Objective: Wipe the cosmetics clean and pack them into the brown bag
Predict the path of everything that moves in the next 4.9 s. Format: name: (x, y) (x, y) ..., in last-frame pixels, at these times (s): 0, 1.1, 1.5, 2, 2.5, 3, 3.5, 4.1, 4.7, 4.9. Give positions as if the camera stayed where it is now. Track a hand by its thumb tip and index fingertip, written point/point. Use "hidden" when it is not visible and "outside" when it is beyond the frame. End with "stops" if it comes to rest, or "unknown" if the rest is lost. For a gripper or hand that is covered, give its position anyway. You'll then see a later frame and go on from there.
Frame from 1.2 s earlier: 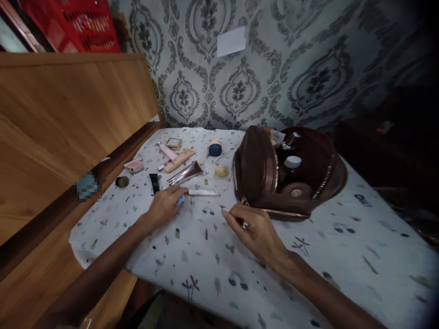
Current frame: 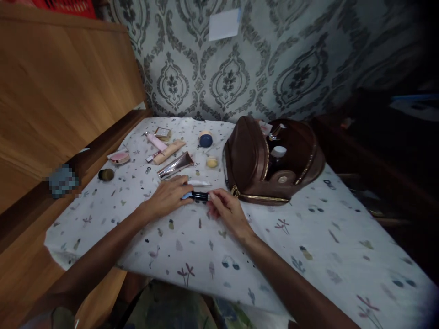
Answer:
right hand: (209, 193)/(206, 197) (208, 197)/(208, 196) (215, 190)/(215, 203) (210, 202)/(214, 177) (211, 203)/(214, 189) (212, 192)/(216, 196) (219, 187)/(216, 201) (226, 183)/(220, 183) (212, 193)/(214, 195) (216, 189)/(217, 202)

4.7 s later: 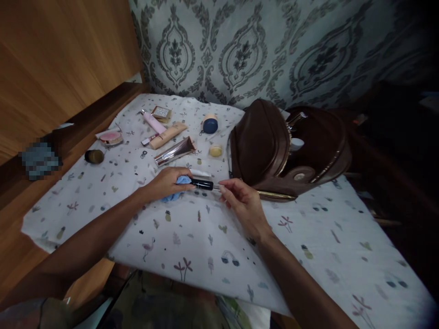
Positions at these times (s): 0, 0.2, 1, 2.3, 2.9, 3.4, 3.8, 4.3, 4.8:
blue cleaning cloth: (179, 185) (179, 185) (181, 185) (198, 181) (188, 194) (172, 191) (215, 187) (193, 181) (186, 204)
black tube with silver cap: (201, 184) (201, 184) (202, 186) (209, 191) (205, 190) (209, 186) (220, 194) (203, 188) (207, 201)
left hand: (196, 186)/(193, 182) (196, 186)/(193, 182) (197, 188)/(194, 183) (209, 177)/(209, 173) (199, 194)/(201, 185) (173, 191)/(175, 183) (214, 197)/(218, 185) (187, 193)/(186, 185) (190, 204)/(178, 208)
right hand: (219, 186)/(218, 188) (223, 182)/(221, 196) (216, 188)/(216, 187) (218, 190)/(221, 201) (218, 192)/(221, 201) (225, 188)/(225, 188) (219, 194)/(218, 192) (224, 188)/(223, 189) (229, 198)/(219, 185)

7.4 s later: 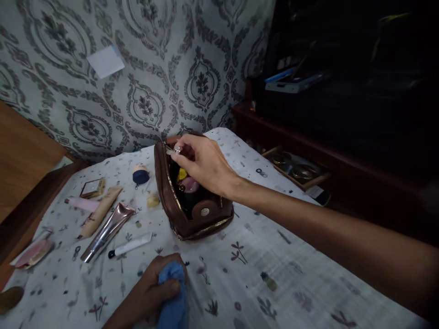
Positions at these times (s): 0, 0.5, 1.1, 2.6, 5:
blue cleaning cloth: (172, 292) (173, 292) (174, 290) (162, 309) (122, 269)
left hand: (180, 281)/(178, 285) (179, 281)/(179, 285) (179, 282)/(178, 283) (173, 287)/(169, 286) (122, 267)/(125, 254)
right hand: (175, 155)/(175, 156) (174, 162)/(171, 161) (176, 151)/(176, 160) (169, 168)/(163, 161) unknown

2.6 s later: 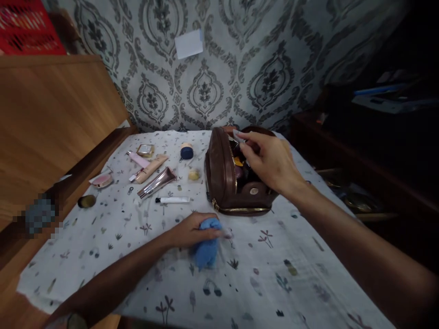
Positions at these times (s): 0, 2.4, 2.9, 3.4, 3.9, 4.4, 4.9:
blue cleaning cloth: (207, 242) (172, 210) (169, 207) (184, 219) (166, 205) (164, 221) (156, 212)
slim white tube with black cap: (173, 200) (178, 204) (175, 225) (193, 197) (178, 221) (177, 211) (175, 216)
left hand: (223, 231)/(211, 233) (173, 209)/(175, 202) (175, 202)/(175, 206) (181, 218)/(189, 208) (167, 203)/(174, 197) (169, 209)/(180, 206) (161, 197)/(164, 196)

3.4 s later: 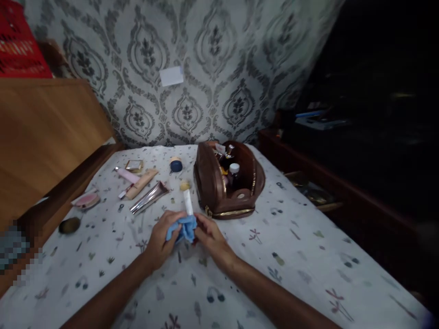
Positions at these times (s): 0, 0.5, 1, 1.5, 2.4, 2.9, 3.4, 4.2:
blue cleaning cloth: (182, 228) (163, 218) (163, 234) (153, 226) (172, 231) stops
slim white tube with black cap: (189, 207) (173, 232) (171, 222) (169, 228) (182, 228) (182, 227) (182, 226) (189, 222)
left hand: (180, 228)/(186, 217) (164, 215)/(171, 209) (168, 220)/(177, 217) (158, 209)/(160, 209) (170, 232)/(177, 220) stops
right hand: (186, 227)/(186, 227) (175, 243)/(181, 251) (178, 236)/(178, 242) (175, 238)/(179, 248) (187, 228)/(189, 228) (189, 226)/(191, 224) (190, 222)/(193, 225) (201, 216)/(204, 224)

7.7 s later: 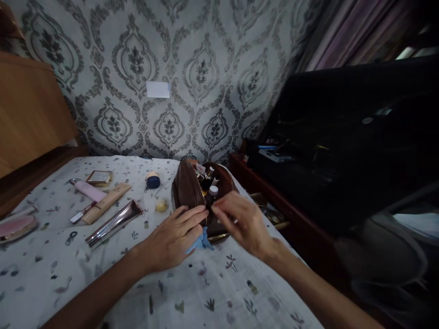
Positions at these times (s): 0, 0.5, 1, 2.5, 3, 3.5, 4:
blue cleaning cloth: (201, 240) (142, 256) (128, 248) (108, 232) (79, 232) (74, 220) (69, 220)
left hand: (195, 241)/(201, 233) (132, 255)/(146, 247) (124, 251)/(135, 238) (110, 232)/(108, 229) (76, 224)/(74, 217) (82, 218)/(78, 212) (79, 216)/(72, 215)
right hand: (215, 209)/(214, 217) (160, 268)/(164, 271) (164, 252)/(157, 247) (162, 251)/(156, 253) (163, 252)/(156, 254) (164, 254)/(159, 257) (165, 254)/(160, 258)

